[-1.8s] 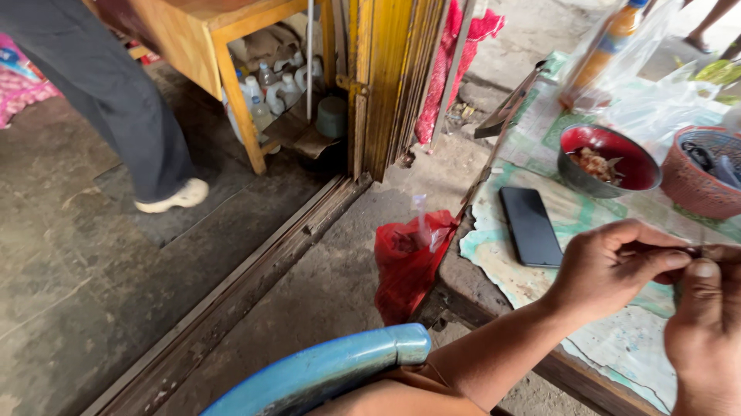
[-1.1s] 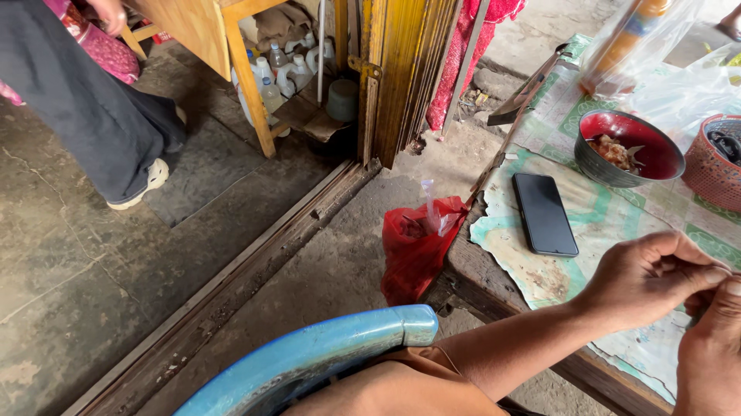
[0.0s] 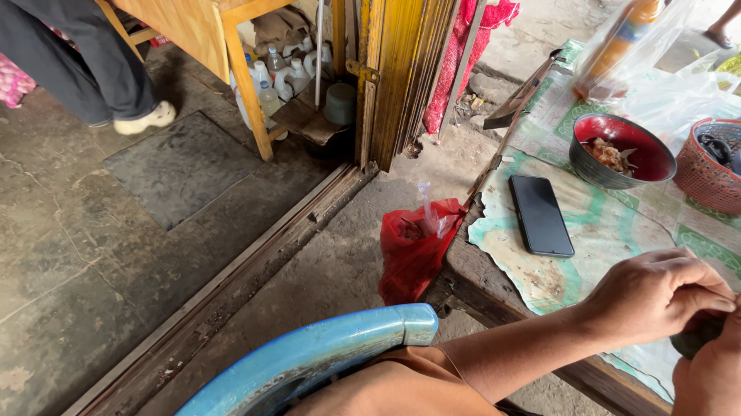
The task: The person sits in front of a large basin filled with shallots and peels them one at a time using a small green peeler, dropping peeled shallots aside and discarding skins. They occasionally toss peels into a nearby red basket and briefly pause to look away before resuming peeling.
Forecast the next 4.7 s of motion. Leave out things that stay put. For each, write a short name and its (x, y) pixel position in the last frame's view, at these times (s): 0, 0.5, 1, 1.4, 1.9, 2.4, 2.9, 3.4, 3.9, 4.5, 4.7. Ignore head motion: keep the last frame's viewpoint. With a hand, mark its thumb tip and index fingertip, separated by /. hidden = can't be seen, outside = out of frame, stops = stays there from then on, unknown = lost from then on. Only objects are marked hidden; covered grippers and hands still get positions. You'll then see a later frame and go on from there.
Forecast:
small green peeler: (692, 339) (706, 349) (718, 397) outside outside outside outside outside outside outside outside
left hand: (721, 306)/(708, 304) (727, 325)/(721, 312) (739, 358)/(733, 350) outside outside outside outside outside outside outside outside
right hand: (705, 323)/(705, 309) outside/(719, 320) outside outside outside outside outside outside outside outside outside

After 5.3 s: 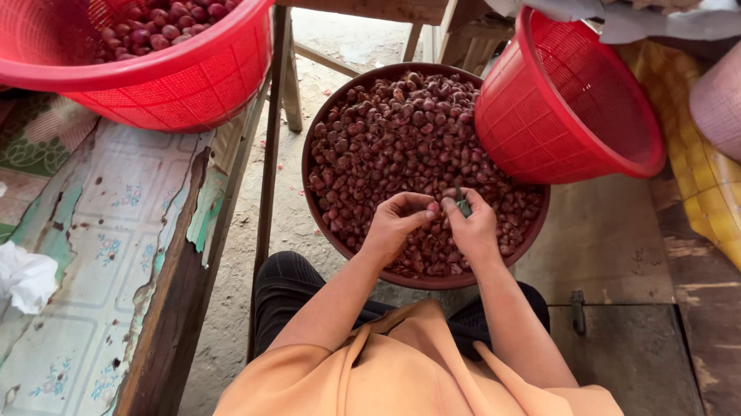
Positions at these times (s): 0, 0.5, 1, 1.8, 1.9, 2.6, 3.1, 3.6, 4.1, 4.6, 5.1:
small green peeler: (463, 206) (453, 225) (451, 227) (454, 214) (462, 213) (444, 194) (463, 212) (459, 221) (449, 223) (441, 226) (442, 228)
small purple shallot: (434, 208) (426, 204) (425, 199) (426, 199) (429, 198) (388, 158) hidden hidden hidden hidden hidden
left hand: (429, 211)/(429, 200) (423, 207)/(418, 195) (419, 201)/(417, 192) (420, 203)/(417, 192) (420, 201)/(420, 190) (382, 152)/(381, 149) (396, 193)/(393, 180) (426, 224)/(426, 211) (426, 228)/(427, 208) (418, 218)/(416, 210) (420, 224)/(416, 220)
right hand: (445, 200)/(445, 193) (444, 213)/(437, 195) (442, 213)/(433, 198) (441, 209)/(436, 195) (449, 205)/(445, 190) (429, 195)/(425, 190) (448, 212)/(454, 203) (438, 215)/(438, 213) (428, 216)/(430, 215) (433, 223)/(429, 209) (431, 226)/(428, 224)

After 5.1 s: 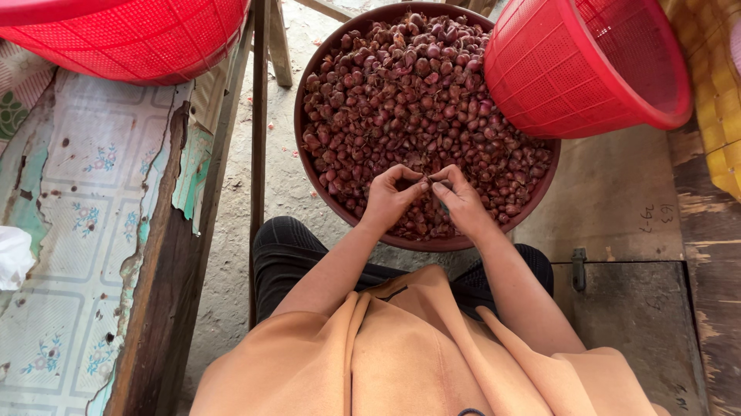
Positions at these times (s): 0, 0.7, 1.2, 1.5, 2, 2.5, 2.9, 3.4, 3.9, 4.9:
small green peeler: (447, 186) (443, 187) (424, 126) (309, 124) (95, 203) hidden hidden hidden hidden hidden
small purple shallot: (425, 181) (425, 185) (402, 127) (279, 128) outside hidden hidden hidden hidden hidden
left hand: (424, 183)/(420, 178) (430, 180)/(426, 181) (403, 132)/(399, 127) (279, 145)/(276, 134) (9, 244)/outside outside (4, 247)/outside (24, 229)/(1, 228) (31, 226)/(13, 215) (35, 226)/(45, 210)
right hand: (435, 184)/(432, 182) (422, 184)/(432, 178) (397, 123)/(403, 120) (284, 134)/(288, 131) (18, 189)/(25, 189) outside (5, 229)/(19, 216) (21, 224)/(31, 212) (17, 230)/(28, 216) (28, 233)/(34, 219)

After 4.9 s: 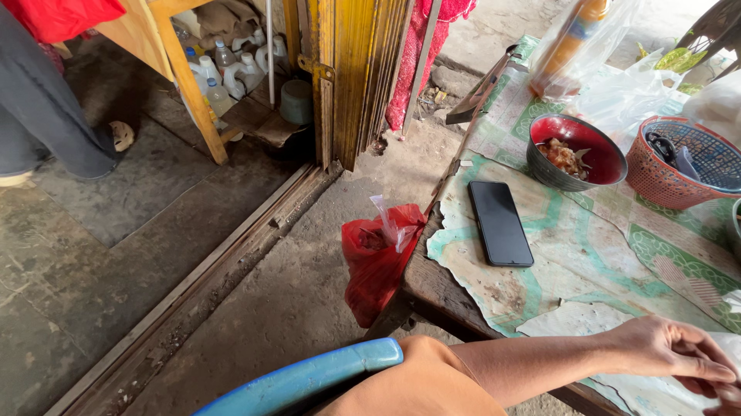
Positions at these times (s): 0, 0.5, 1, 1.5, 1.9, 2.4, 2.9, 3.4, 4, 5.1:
left hand: (721, 378)/(725, 382) (721, 373)/(708, 377) (729, 373)/(731, 382) (737, 389)/(728, 412) outside outside outside outside outside outside
right hand: (651, 321)/(661, 326) (650, 324)/(661, 329) (652, 326)/(663, 331) (657, 347)/(670, 352) outside outside outside outside outside outside

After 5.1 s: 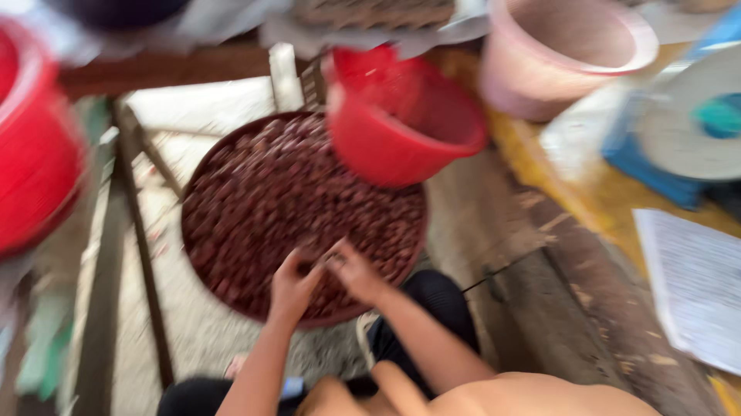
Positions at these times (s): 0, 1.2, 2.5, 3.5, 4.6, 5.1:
small green peeler: (337, 259) (388, 233) (347, 266) (356, 261) (352, 264) (349, 273)
left hand: (325, 263)/(320, 259) (308, 264)/(309, 268) (323, 263)/(322, 262) (342, 274)/(338, 269) (335, 273)/(335, 266) (328, 270)/(330, 272)
right hand: (326, 256)/(324, 256) (370, 240)/(370, 227) (339, 267)/(331, 255) (334, 264)/(337, 262) (332, 262)/(331, 261) (330, 280)/(332, 271)

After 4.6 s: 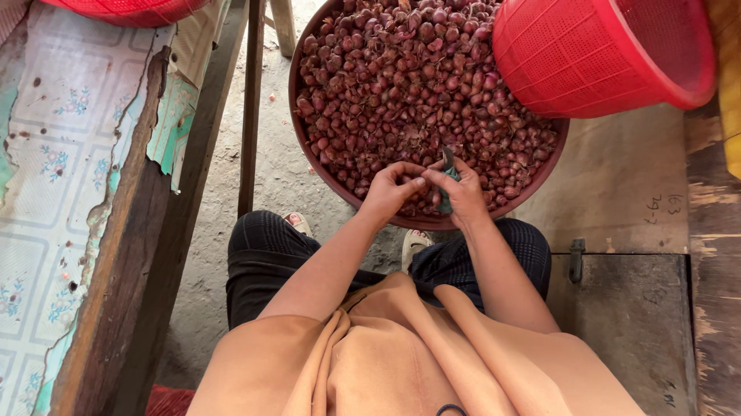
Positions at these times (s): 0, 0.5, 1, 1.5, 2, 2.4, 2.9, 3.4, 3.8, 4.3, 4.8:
small green peeler: (450, 176) (441, 184) (445, 178) (443, 191) (435, 177) (440, 175) (449, 173) (447, 188) (444, 186) (438, 195) (455, 179)
small purple shallot: (424, 178) (422, 175) (421, 173) (415, 172) (417, 169) (418, 170) (423, 169) (420, 163) (420, 167) hidden hidden
left hand: (426, 178)/(427, 170) (420, 172)/(418, 174) (418, 169)/(420, 171) (412, 166)/(413, 161) (414, 163)/(410, 163) (424, 162)/(422, 163) (423, 164)/(426, 169) (419, 164)/(414, 160) (417, 162)/(411, 161) (395, 154)/(399, 174) (426, 178)/(425, 174)
right hand: (430, 165)/(430, 163) (420, 182)/(425, 174) (420, 177)/(424, 169) (439, 164)/(427, 157) (422, 171)/(419, 162) (418, 167)/(422, 162) (426, 167)/(424, 155) (438, 167)/(433, 152) (440, 162)/(434, 149) (429, 204)/(442, 183) (433, 175)/(435, 171)

